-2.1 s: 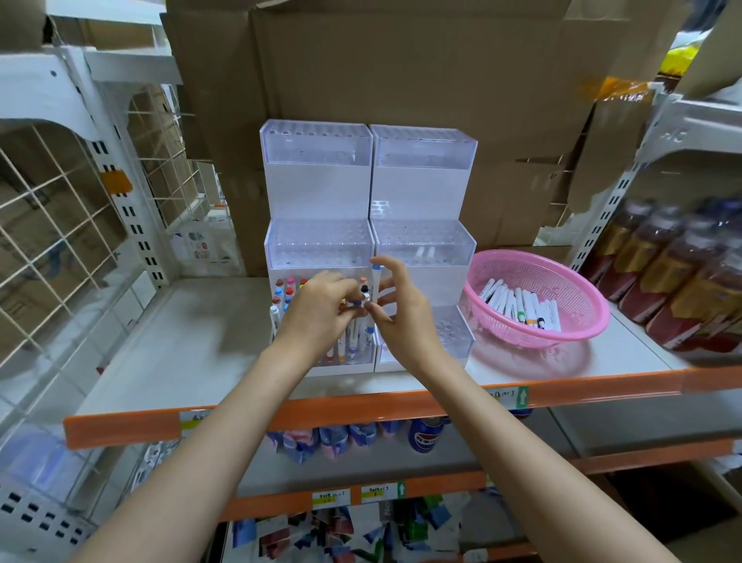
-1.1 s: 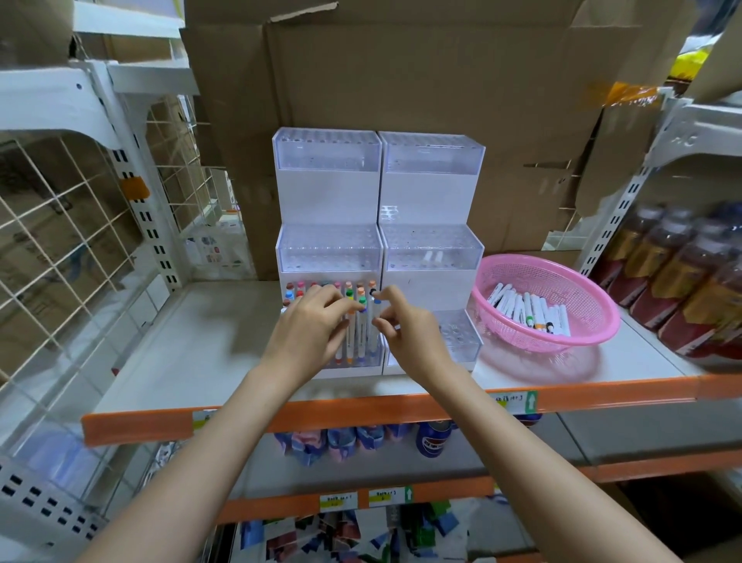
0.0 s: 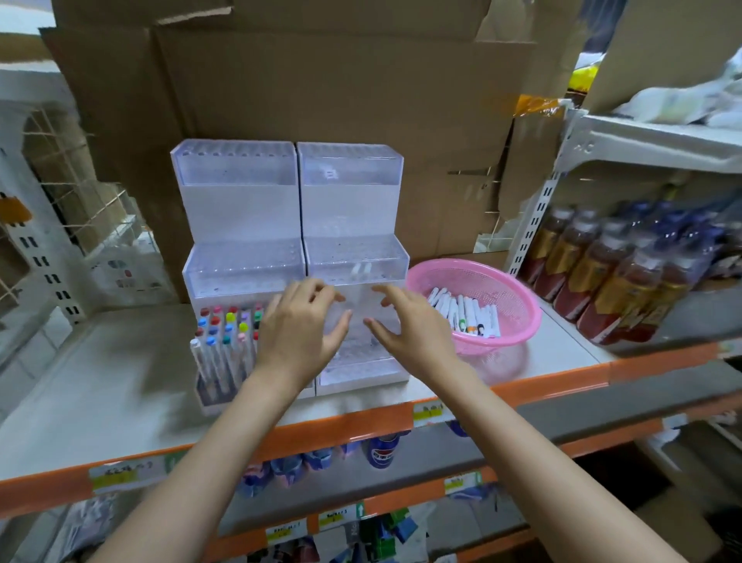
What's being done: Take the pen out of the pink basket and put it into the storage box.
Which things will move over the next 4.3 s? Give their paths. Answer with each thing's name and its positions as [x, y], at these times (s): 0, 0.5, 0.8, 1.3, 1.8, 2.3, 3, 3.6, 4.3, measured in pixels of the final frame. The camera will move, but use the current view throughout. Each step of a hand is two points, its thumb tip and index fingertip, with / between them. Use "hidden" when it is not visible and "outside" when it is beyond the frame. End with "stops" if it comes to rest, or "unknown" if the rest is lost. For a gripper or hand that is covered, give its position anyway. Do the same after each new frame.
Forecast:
white marker with gray cap: hidden hidden hidden hidden hidden [457, 286] [420, 213] [228, 173] [181, 180]
white marker with pink cap: hidden hidden hidden hidden [481, 294] [481, 282] [439, 222] [254, 177] [214, 176]
left hand: [345, 312]/[336, 303] [475, 310]/[465, 296] [463, 301]/[456, 286] [458, 307]/[445, 304] [456, 309]/[444, 305] [454, 292]/[457, 269] [421, 218]/[420, 183] [233, 171]/[222, 130] [200, 182]/[179, 142]
right hand: [364, 315]/[372, 283] [488, 300]/[490, 275] [483, 301]/[484, 293] [478, 303]/[490, 308] [483, 309]/[487, 309] [477, 297]/[476, 259] [427, 221]/[434, 182] [246, 180]/[248, 133] [210, 185]/[221, 138]

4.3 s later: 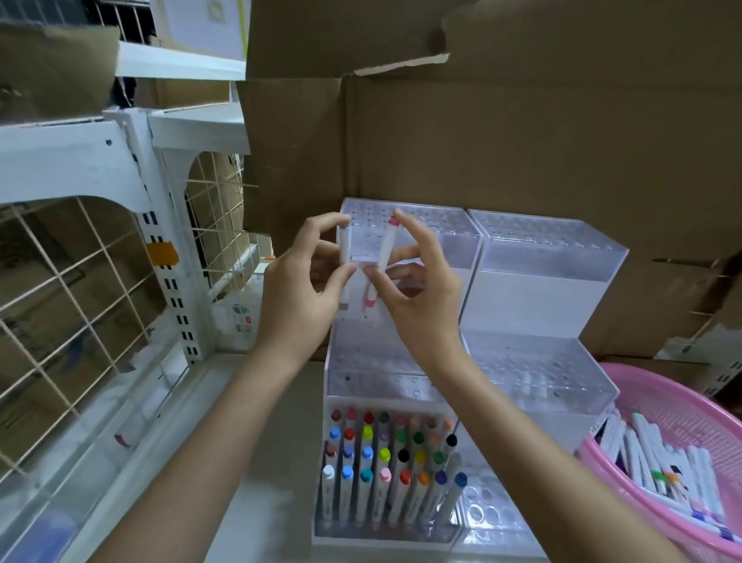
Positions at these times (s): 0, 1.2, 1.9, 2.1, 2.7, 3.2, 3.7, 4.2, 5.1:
white marker with gray cap: [344, 262] [347, 302] [345, 300] [344, 303] [342, 312] stops
white marker with pink cap: [383, 260] [368, 280] [363, 290] [362, 296] [359, 311] [358, 313] [354, 305] stops
left hand: [361, 262]/[348, 215] [351, 306]/[349, 273] [348, 320]/[347, 271] [344, 323]/[346, 273] [339, 328]/[346, 274] [334, 334]/[339, 278] [439, 343]/[424, 293] [702, 428]/[654, 390] [634, 469]/[644, 457]
right hand: [369, 265]/[398, 213] [362, 273]/[377, 234] [363, 290]/[366, 250] [359, 296]/[362, 258] [361, 300]/[363, 278] [351, 294]/[363, 273] [441, 334]/[449, 292] [688, 421]/[679, 385] [671, 486]/[673, 484]

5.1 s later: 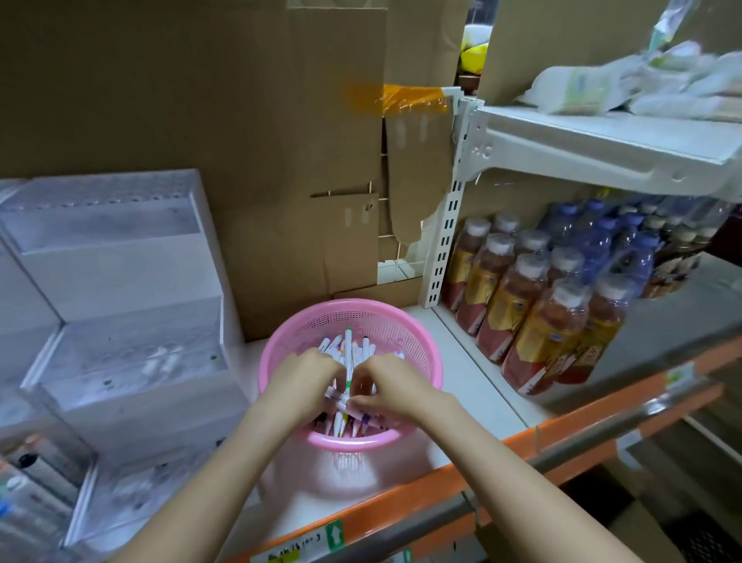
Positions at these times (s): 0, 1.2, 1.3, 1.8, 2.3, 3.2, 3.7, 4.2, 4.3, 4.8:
white marker with deep violet cap: hidden [329, 352] [331, 352] [282, 350] [8, 351] outside outside outside outside outside
white marker with purple cap: hidden [354, 361] [358, 363] [332, 347] [94, 330] outside outside outside outside outside
left hand: [330, 395]/[343, 380] [335, 364]/[336, 325] [338, 360]/[339, 321] [294, 343]/[295, 298] [62, 321]/[24, 265] outside outside outside outside outside
right hand: [350, 399]/[359, 396] [357, 375]/[358, 349] [357, 378]/[355, 343] [333, 342]/[313, 296] [123, 319]/[75, 251] outside outside outside outside outside

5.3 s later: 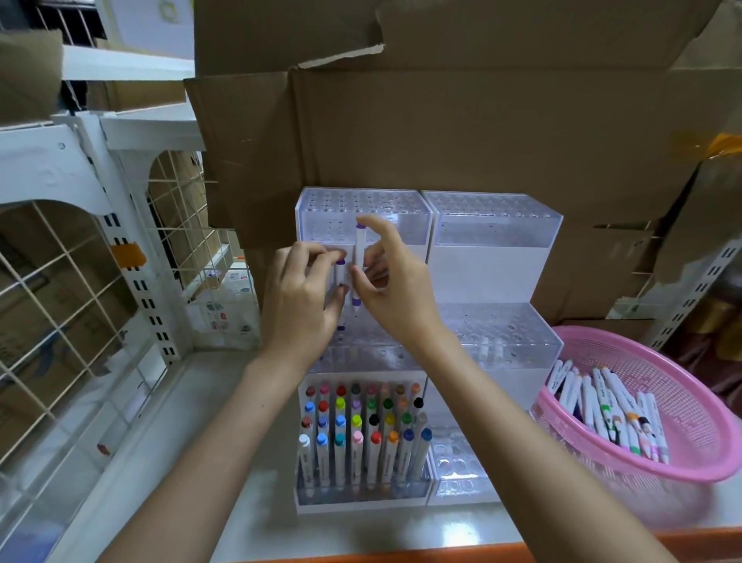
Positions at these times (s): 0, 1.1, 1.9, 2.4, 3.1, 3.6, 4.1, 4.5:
white marker with purple cap: [358, 265] [355, 296] stops
left hand: [339, 286]/[333, 251] [333, 303]/[333, 252] [386, 304]/[385, 258] [598, 356]/[589, 321] [600, 391]/[586, 382] [617, 396]/[596, 387] [629, 409]/[607, 396] [624, 416]/[618, 400]
right hand: [355, 266]/[359, 217] [354, 284]/[354, 258] [394, 293]/[400, 262] [596, 350]/[601, 315] [637, 398]/[627, 389] [636, 405]/[637, 407] [624, 407]/[619, 388] [628, 400]/[620, 369]

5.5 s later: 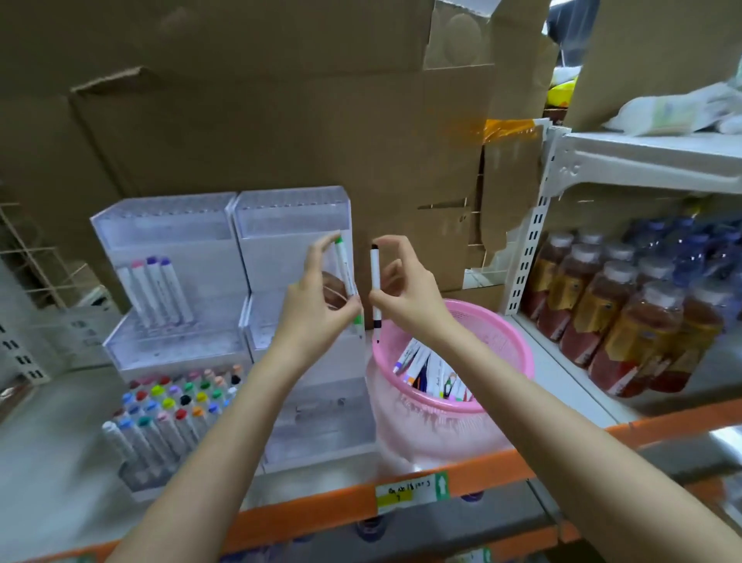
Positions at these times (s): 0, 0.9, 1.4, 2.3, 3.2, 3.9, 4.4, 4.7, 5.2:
white marker with green cap: [349, 282] [162, 226] [177, 258] [199, 282] [193, 287] stops
white marker with black cap: [376, 288] [195, 245] [194, 251] [203, 256] [199, 265] [208, 282] [208, 289] stops
left hand: [358, 297]/[342, 229] [170, 240]/[127, 170] [184, 270]/[153, 207] [192, 284]/[182, 246] [171, 288]/[171, 250] [163, 289]/[170, 250] [160, 289]/[172, 251] [163, 291]/[170, 250] [321, 315]/[328, 281]
right hand: [374, 293]/[374, 248] [186, 246]/[180, 202] [186, 255]/[177, 211] [195, 261]/[185, 217] [192, 268]/[175, 228] [200, 267]/[200, 251] [193, 273]/[202, 260] [199, 275]/[194, 254] [334, 299]/[341, 270]

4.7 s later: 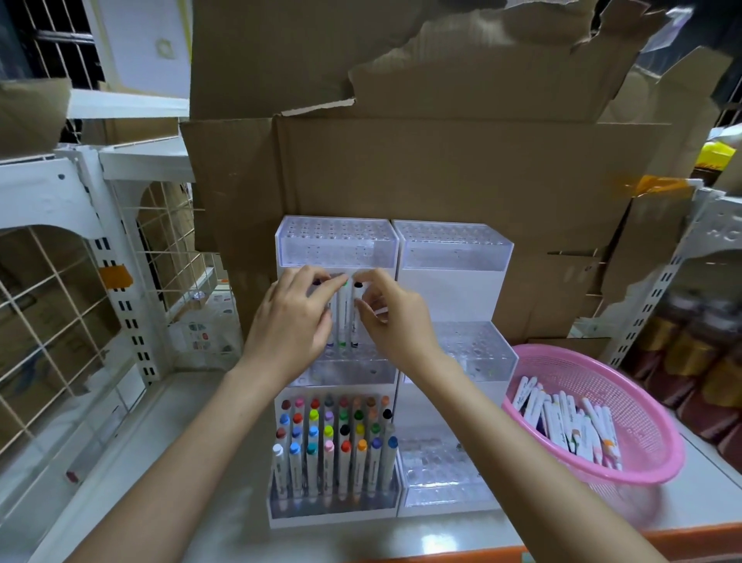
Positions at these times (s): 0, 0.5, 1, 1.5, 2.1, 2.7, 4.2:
white marker with lavender cap: hidden hidden hidden hidden hidden [545, 389] [398, 269]
white marker with orange band: hidden hidden hidden hidden hidden [577, 409] [427, 281]
left hand: [325, 313]/[338, 274] [492, 360]/[487, 323] [574, 422]/[561, 391] [530, 399]/[530, 404] [543, 402]/[542, 396] [553, 407]/[545, 359] [405, 265]/[399, 219]
right hand: [358, 300]/[357, 279] [499, 344]/[496, 313] [600, 412]/[599, 390] [609, 416]/[596, 420] [589, 426]/[591, 412] [577, 416]/[565, 383] [424, 275]/[429, 238]

